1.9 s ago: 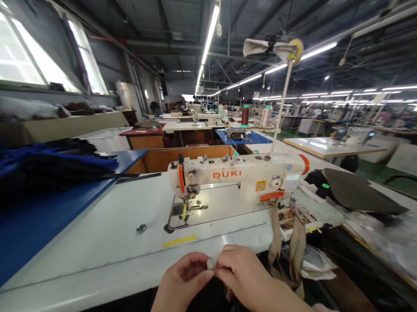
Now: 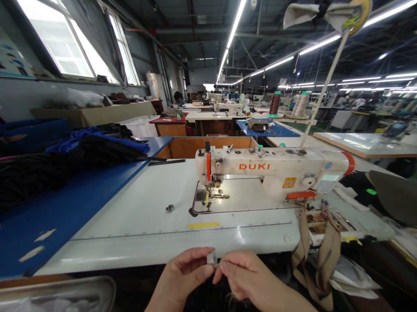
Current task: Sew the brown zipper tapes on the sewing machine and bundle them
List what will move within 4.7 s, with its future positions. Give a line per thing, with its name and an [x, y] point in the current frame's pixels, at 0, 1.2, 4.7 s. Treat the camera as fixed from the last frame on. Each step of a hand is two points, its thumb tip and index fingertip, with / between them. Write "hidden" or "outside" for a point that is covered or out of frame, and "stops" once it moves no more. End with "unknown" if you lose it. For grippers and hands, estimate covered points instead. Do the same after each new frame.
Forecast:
left hand: [213, 267]/[210, 253] [206, 285]/[203, 281] outside
right hand: [222, 262]/[218, 284] [282, 212]/[276, 219] outside

